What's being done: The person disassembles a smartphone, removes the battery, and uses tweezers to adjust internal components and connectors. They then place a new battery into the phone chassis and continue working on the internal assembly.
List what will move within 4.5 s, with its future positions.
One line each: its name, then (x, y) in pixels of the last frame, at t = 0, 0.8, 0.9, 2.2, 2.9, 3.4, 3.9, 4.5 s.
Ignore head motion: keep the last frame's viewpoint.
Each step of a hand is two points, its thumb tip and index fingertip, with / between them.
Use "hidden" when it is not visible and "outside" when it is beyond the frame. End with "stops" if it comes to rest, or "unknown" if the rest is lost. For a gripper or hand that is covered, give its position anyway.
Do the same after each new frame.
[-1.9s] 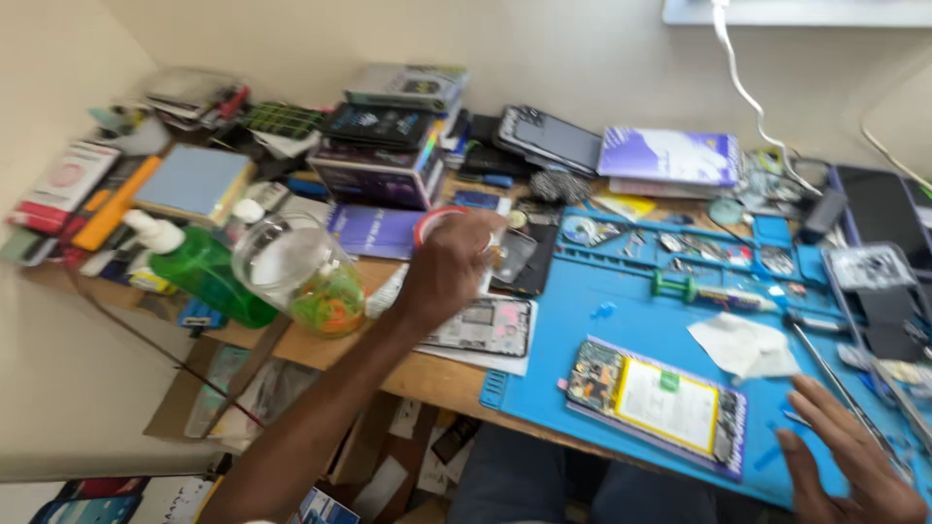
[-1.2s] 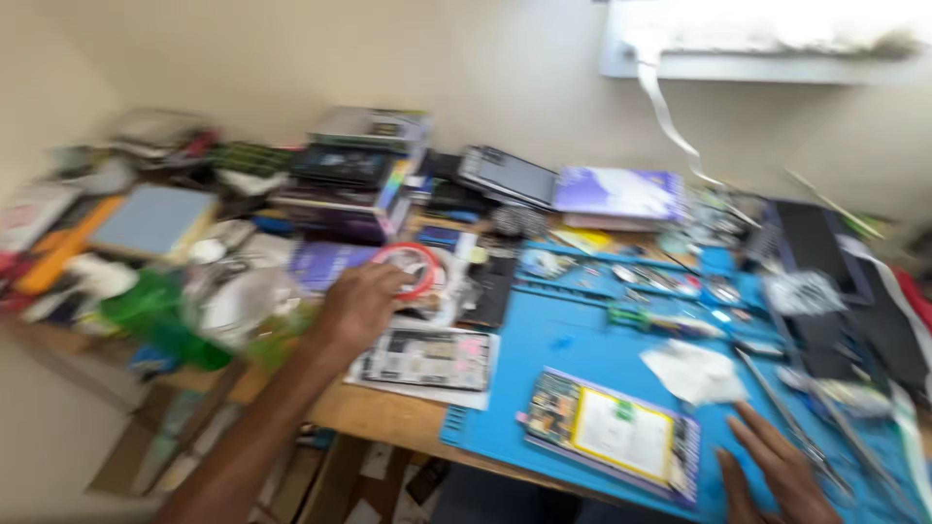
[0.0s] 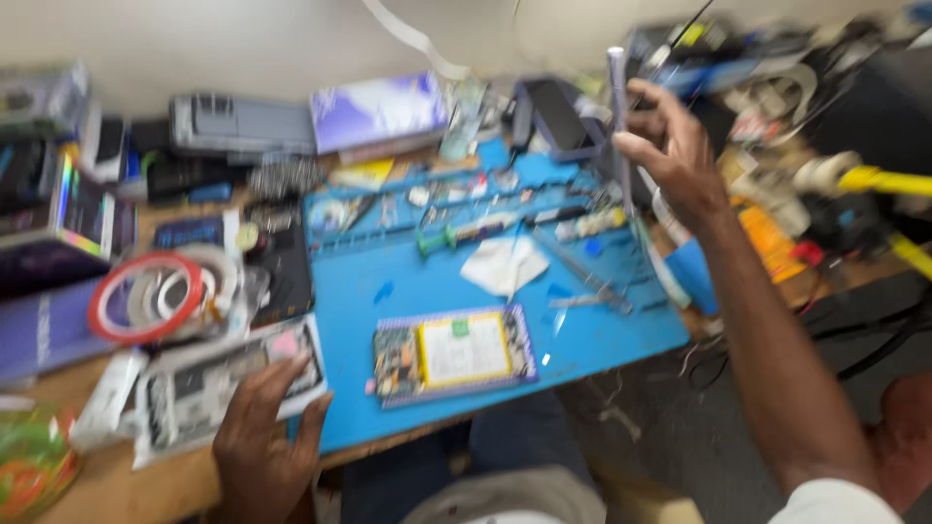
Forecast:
phone middle frame with black sheet: (622, 134) (643, 171) (626, 192) (488, 319) (475, 269) (477, 259) (370, 244) (388, 297)
left hand: (323, 398)/(298, 366) (530, 291)/(524, 212) (526, 245)/(498, 161) (424, 209)/(479, 237) (377, 180)/(439, 188) (408, 240)/(417, 235) (314, 252)/(301, 205) (312, 283)/(280, 220)
right hand: (621, 140)/(620, 99) (705, 150)/(605, 151) (686, 173)/(584, 177) (511, 283)/(511, 278) (564, 280)/(548, 275) (566, 258)/(555, 250) (565, 281)/(558, 259) (599, 291)/(598, 277)

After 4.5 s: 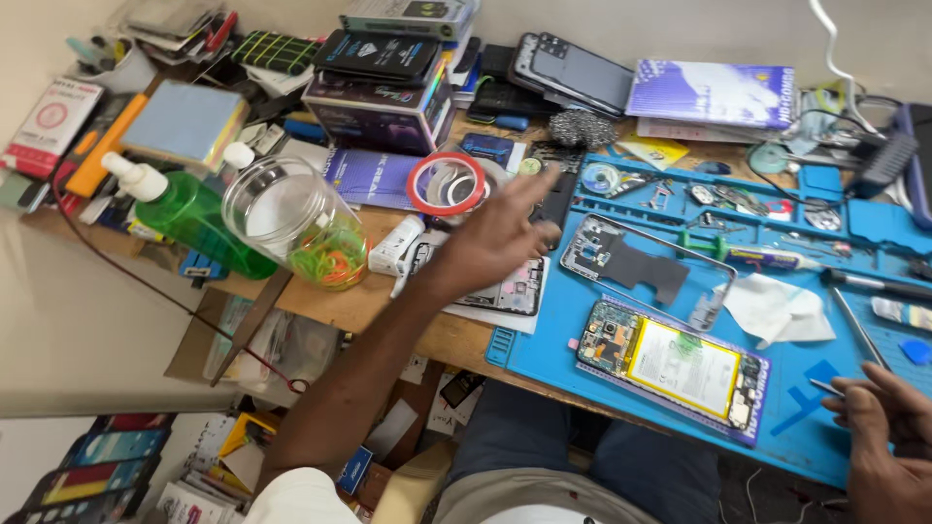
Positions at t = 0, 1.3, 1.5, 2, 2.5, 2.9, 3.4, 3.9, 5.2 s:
red tape roll: (446, 183) (448, 172) (450, 172) (454, 145) (454, 149) (455, 147) (449, 148) (449, 164) (440, 174)
small thin flex strip: hidden hidden hidden hidden hidden hidden hidden (538, 156) (671, 313)
left hand: (556, 229)/(557, 163) (455, 196)/(452, 197) (454, 201)/(451, 188) (448, 146)/(439, 142) (447, 165)/(440, 154) (450, 164)/(442, 158) (444, 159)/(437, 152) (458, 185)/(455, 165) (652, 312)/(656, 314)
right hand: (860, 400)/(869, 384) (826, 387)/(834, 377) (769, 369)/(776, 343) (479, 177)/(467, 175) (479, 181)/(466, 183) (477, 181)/(474, 179) (470, 186)/(469, 182) (508, 168)/(505, 163) (695, 317)/(698, 283)

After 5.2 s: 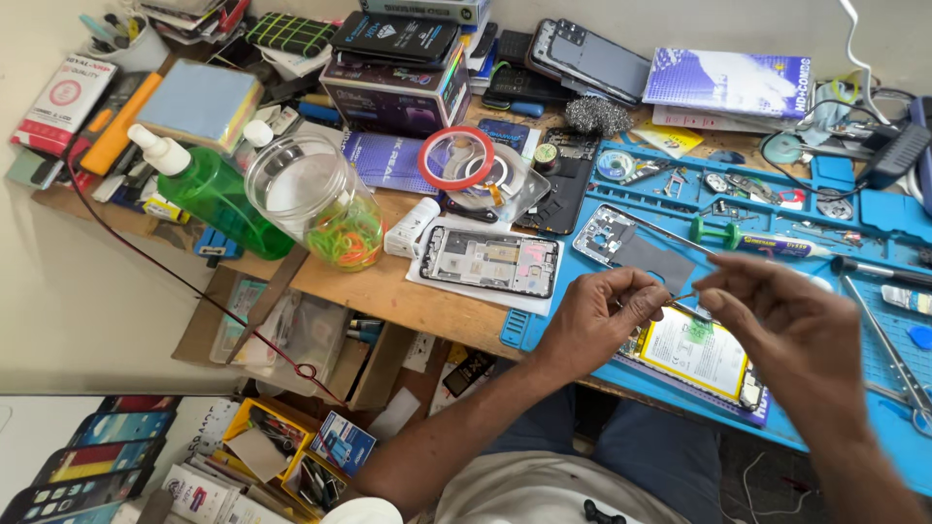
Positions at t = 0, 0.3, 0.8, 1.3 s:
left hand: (664, 298)/(667, 300) (666, 307)/(674, 314) (662, 301)/(658, 291) (604, 341)/(620, 315)
right hand: (706, 303)/(709, 269) (683, 320)/(686, 305) (668, 321)/(666, 316) (660, 353)/(671, 363)

